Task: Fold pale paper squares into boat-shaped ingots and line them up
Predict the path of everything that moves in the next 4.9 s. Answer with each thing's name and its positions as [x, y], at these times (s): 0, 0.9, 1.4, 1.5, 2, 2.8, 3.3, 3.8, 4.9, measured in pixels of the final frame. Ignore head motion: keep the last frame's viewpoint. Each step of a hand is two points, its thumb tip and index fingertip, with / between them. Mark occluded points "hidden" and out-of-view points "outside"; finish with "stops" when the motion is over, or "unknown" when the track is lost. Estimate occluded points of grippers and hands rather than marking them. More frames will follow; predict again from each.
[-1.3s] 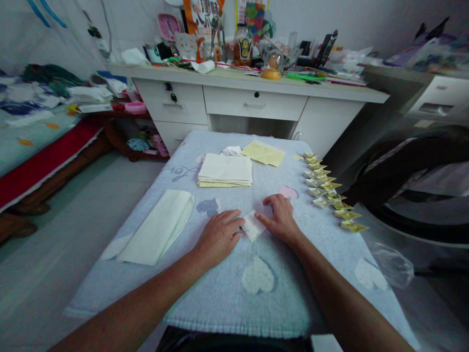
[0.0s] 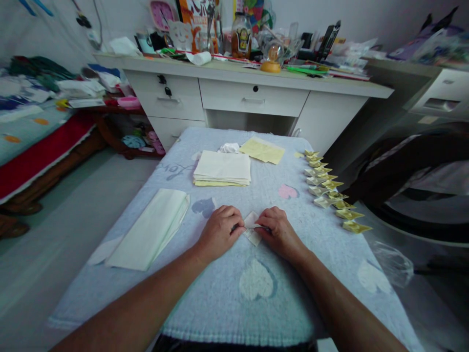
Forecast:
left hand: [243, 229]/[243, 229] [243, 226]/[242, 228] [243, 223]/[242, 226] [244, 225]/[243, 227] [243, 227]/[243, 229] [242, 222]/[241, 226] [242, 223]/[244, 221] [247, 224]/[256, 219] [246, 224]/[256, 216]
right hand: [257, 229]/[254, 230] [265, 226]/[266, 229] [263, 223]/[265, 224] [259, 227]/[261, 222] [253, 228]/[256, 228] [258, 217]/[262, 222] [257, 217]/[262, 222] [260, 217]/[263, 221] [275, 216]/[271, 218]

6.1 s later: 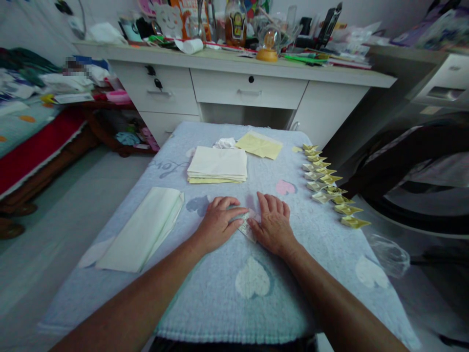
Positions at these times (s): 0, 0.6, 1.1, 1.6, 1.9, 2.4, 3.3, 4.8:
small folded pale paper: [248, 226] [252, 226] [254, 226] [250, 225] [250, 216] stops
left hand: [241, 220]/[248, 211] [241, 222]/[252, 212] [241, 222]/[252, 213] [242, 222]/[251, 200] [243, 219]/[244, 213] [245, 221]/[243, 211] [240, 224]/[240, 227] [238, 218]/[233, 218]
right hand: [250, 218]/[259, 194] [260, 218]/[268, 191] [272, 216]/[271, 192] [256, 224]/[260, 217] [253, 220]/[256, 210] [255, 220]/[254, 222] [260, 223]/[258, 224] [256, 216]/[260, 219]

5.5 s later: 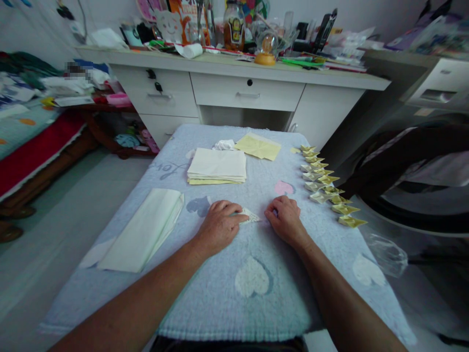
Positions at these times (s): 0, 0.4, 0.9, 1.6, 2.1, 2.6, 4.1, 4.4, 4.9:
left hand: [235, 222]/[250, 220] [236, 221]/[251, 219] [239, 220]/[251, 217] [230, 221]/[240, 205] [241, 219]/[242, 205] [238, 220]/[248, 202] [240, 221]/[253, 213] [238, 221]/[251, 213] [241, 225]/[250, 205]
right hand: [267, 211]/[268, 213] [252, 217]/[254, 213] [248, 218]/[251, 213] [247, 220]/[251, 213] [246, 219]/[250, 212] [255, 218]/[253, 211] [252, 216]/[260, 209] [262, 215]/[262, 209] [252, 223]/[246, 216]

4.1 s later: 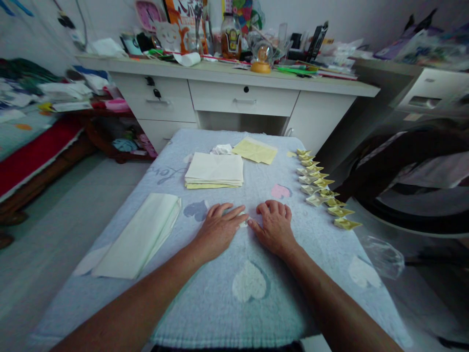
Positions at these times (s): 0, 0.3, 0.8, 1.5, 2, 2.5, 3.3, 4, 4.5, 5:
small folded pale paper: [245, 221] [248, 220] [243, 220] [241, 216] [247, 237] [248, 239] [244, 225] [241, 225] [240, 223] [238, 219]
left hand: [237, 225]/[249, 217] [235, 225]/[248, 217] [238, 229]/[246, 209] [240, 220]/[238, 216] [246, 236]/[243, 227] [245, 237]/[244, 228] [243, 232]/[241, 227] [244, 236]/[237, 225] [240, 227]/[234, 218] [233, 218]/[233, 214]
right hand: [249, 219]/[257, 213] [259, 218]/[259, 212] [249, 227]/[243, 220] [250, 219]/[245, 222] [248, 224]/[247, 229] [249, 221]/[255, 231] [243, 230]/[249, 227] [242, 231]/[248, 228] [249, 226]/[243, 220] [253, 224]/[240, 218]

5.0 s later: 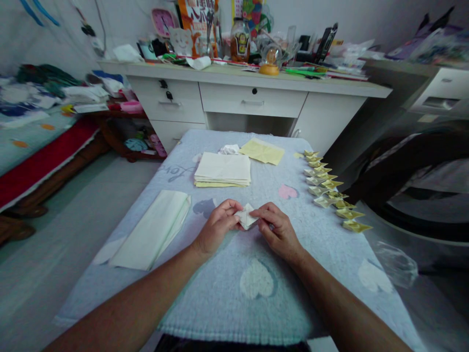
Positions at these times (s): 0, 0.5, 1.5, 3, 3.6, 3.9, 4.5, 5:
left hand: [242, 216]/[242, 212] [248, 219]/[242, 209] [252, 231]/[250, 231] [243, 218]/[250, 215] [244, 232]/[250, 222] [245, 230]/[246, 225] [243, 225]/[244, 226] [243, 222]/[243, 225]
right hand: [261, 223]/[249, 216] [256, 220]/[254, 222] [255, 219]/[256, 226] [263, 226]/[256, 219] [257, 230]/[253, 222] [253, 230]/[248, 227] [256, 225]/[252, 227] [256, 223]/[256, 224]

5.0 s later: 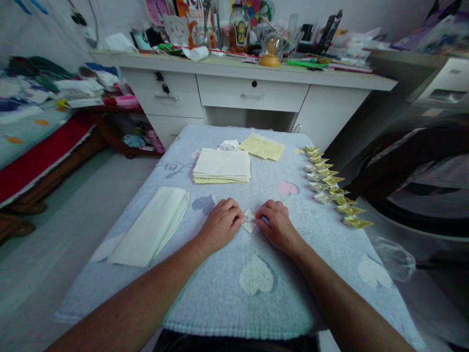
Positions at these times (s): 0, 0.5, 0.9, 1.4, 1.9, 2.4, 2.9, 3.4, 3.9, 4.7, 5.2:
left hand: [242, 219]/[242, 222] [243, 217]/[240, 220] [242, 217]/[239, 220] [237, 216]/[238, 216] [243, 216]/[253, 215] [243, 215]/[253, 214] [243, 216]/[253, 212] [242, 217]/[242, 214] [244, 221]/[247, 215] [249, 218]/[246, 224] [251, 221]/[249, 223]

